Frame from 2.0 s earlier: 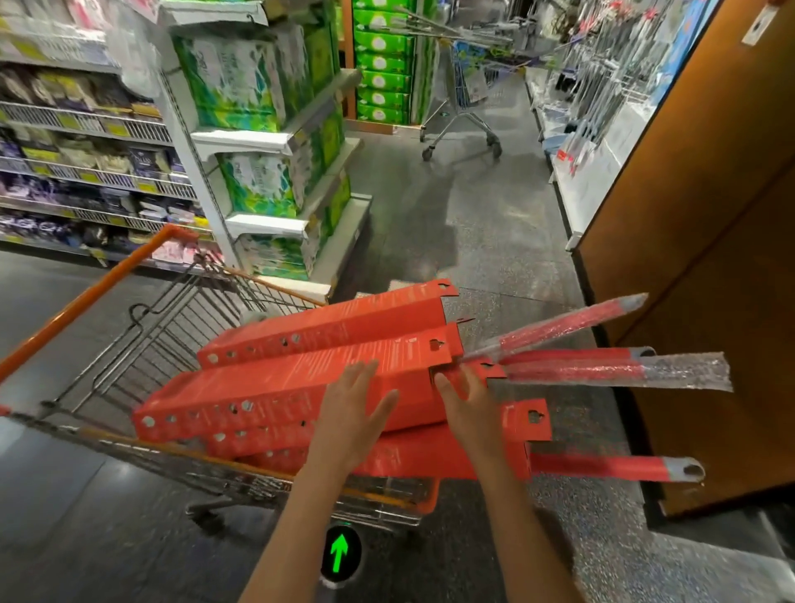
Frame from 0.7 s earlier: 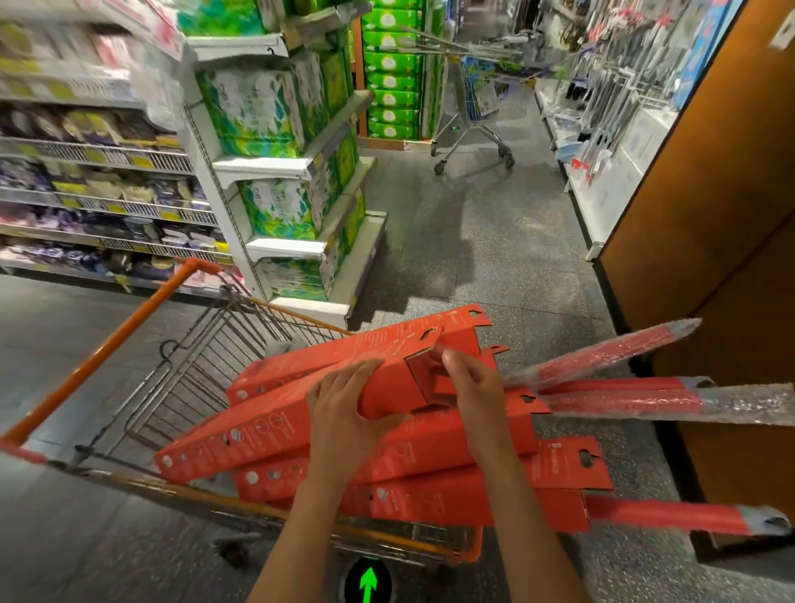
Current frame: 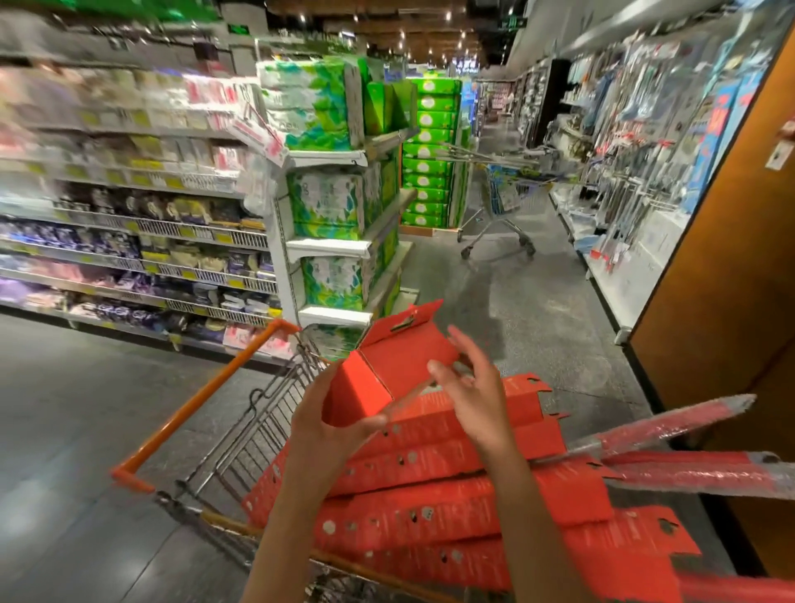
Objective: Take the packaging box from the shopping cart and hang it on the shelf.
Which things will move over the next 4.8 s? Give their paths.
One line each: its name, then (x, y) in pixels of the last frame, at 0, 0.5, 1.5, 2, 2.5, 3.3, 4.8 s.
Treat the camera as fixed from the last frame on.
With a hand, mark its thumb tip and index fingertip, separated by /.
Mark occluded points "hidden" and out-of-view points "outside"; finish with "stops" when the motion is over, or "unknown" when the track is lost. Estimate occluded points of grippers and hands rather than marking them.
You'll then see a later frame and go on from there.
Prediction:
red and white mop box: (348, 416) (332, 397) hidden hidden hidden hidden hidden
left hand: (391, 421)/(356, 361) (318, 360)/(304, 305) unknown
right hand: (426, 361)/(444, 325) (367, 243)/(359, 225) unknown

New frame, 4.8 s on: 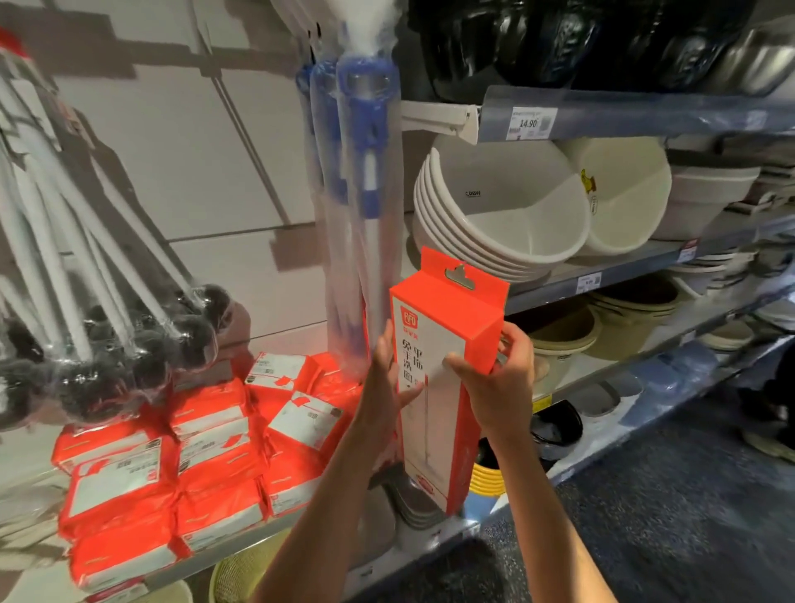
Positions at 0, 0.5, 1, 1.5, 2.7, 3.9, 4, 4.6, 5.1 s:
red and white mop box: (441, 392) (445, 375) (431, 363) (422, 362) (418, 347) (399, 346) (399, 349) (397, 330) (397, 330)
left hand: (384, 329)/(405, 318) (384, 298)/(402, 300) (386, 282)/(397, 284) (362, 269)/(371, 279) (362, 274)/(375, 287) (367, 262)/(382, 272) (362, 265)/(379, 271) (346, 315)/(337, 298) (212, 504)/(150, 436)
right hand: (444, 358)/(492, 326) (422, 327)/(463, 305) (409, 308)/(447, 287) (406, 305)/(440, 289) (390, 279)/(424, 265) (403, 275)/(403, 273) (410, 282)/(401, 289) (391, 299)/(388, 288) (279, 452)/(274, 392)

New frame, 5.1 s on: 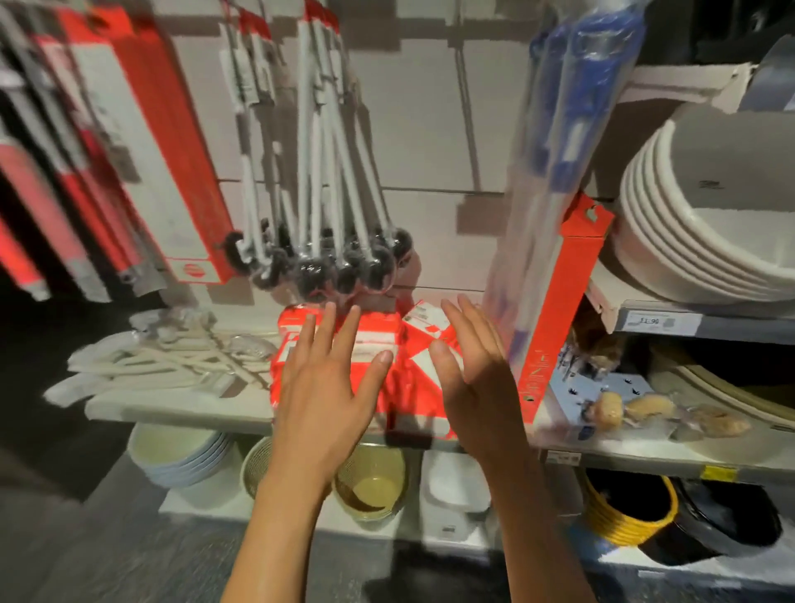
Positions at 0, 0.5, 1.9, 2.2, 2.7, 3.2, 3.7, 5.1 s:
left hand: (384, 351)/(355, 300) outside unknown
right hand: (435, 339)/(439, 303) outside unknown

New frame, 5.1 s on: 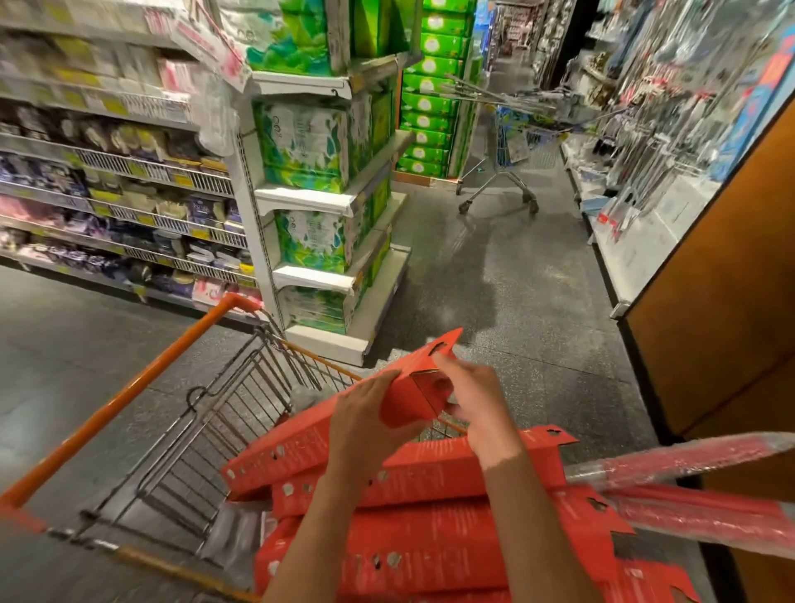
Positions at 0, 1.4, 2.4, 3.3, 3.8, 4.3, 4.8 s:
red and white mop box: (335, 426) (450, 337) hidden hidden hidden hidden hidden
left hand: (428, 427)/(398, 375) (472, 107)/(437, 59) unknown
right hand: (432, 352)/(426, 373) (686, 114)/(673, 81) unknown

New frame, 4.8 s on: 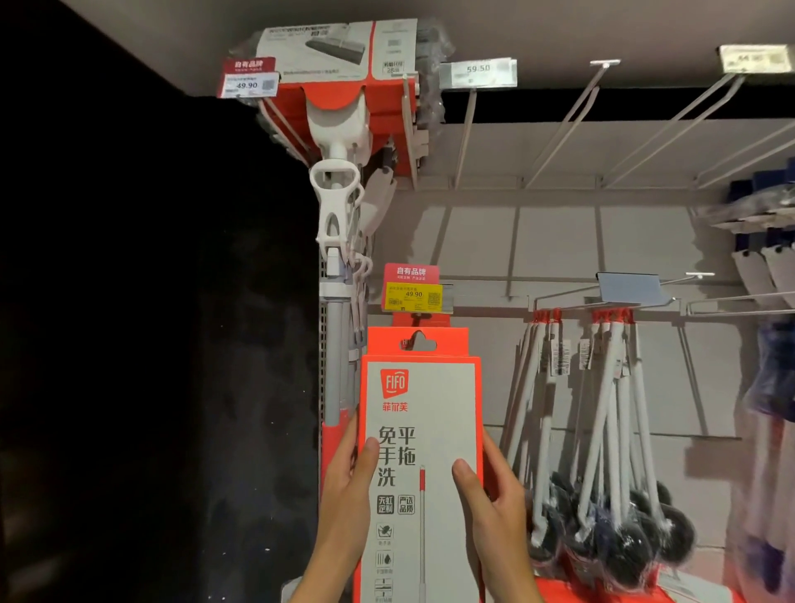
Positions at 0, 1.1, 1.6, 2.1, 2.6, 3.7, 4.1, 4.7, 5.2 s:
red and white mop box: (421, 491) (415, 446) (419, 430) (417, 428) (416, 432) (414, 438) (414, 438) hidden hidden
left hand: (383, 440)/(376, 415) (386, 385)/(388, 370) (392, 369)/(398, 369) (393, 363)/(393, 360) (392, 387)/(404, 398) outside/(260, 549) unknown
right hand: (454, 465)/(470, 419) (442, 400)/(457, 376) (440, 381)/(450, 359) (439, 381)/(450, 362) (437, 385)/(446, 367) (381, 595)/(372, 534) outside unknown

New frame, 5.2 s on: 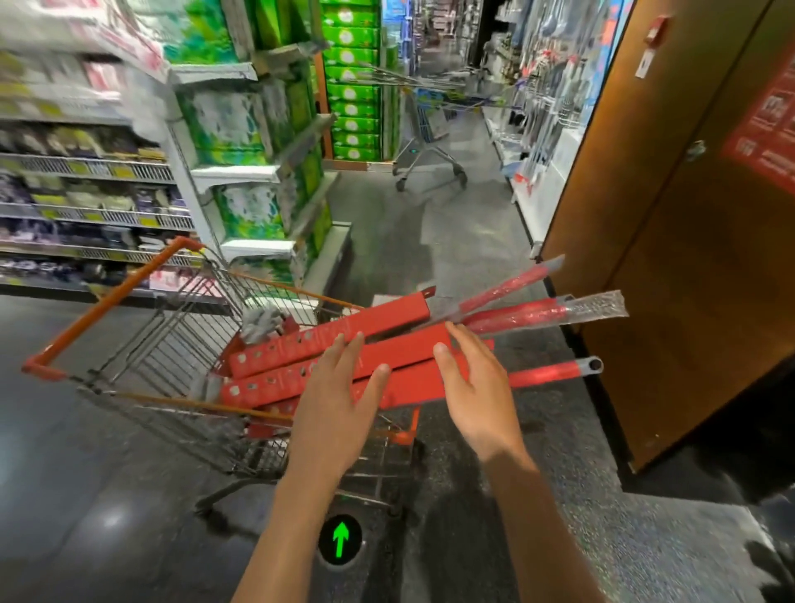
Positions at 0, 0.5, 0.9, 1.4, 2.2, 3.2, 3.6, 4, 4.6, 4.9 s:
red and white mop box: (325, 336) (325, 336) (331, 326) (329, 340) (321, 317) (306, 183) (323, 111) (411, 122) outside outside
left hand: (385, 361)/(361, 326) (391, 294)/(375, 287) (397, 296)/(385, 287) (406, 323)/(394, 301) (346, 297)/(350, 280) (265, 94)/(280, 91) outside outside outside outside
right hand: (437, 343)/(444, 318) (425, 285)/(436, 282) (414, 274)/(417, 281) (425, 291)/(421, 300) (391, 273)/(407, 279) (325, 140)/(341, 132) (362, 51)/(384, 46) (506, 72)/(556, 52) outside unknown

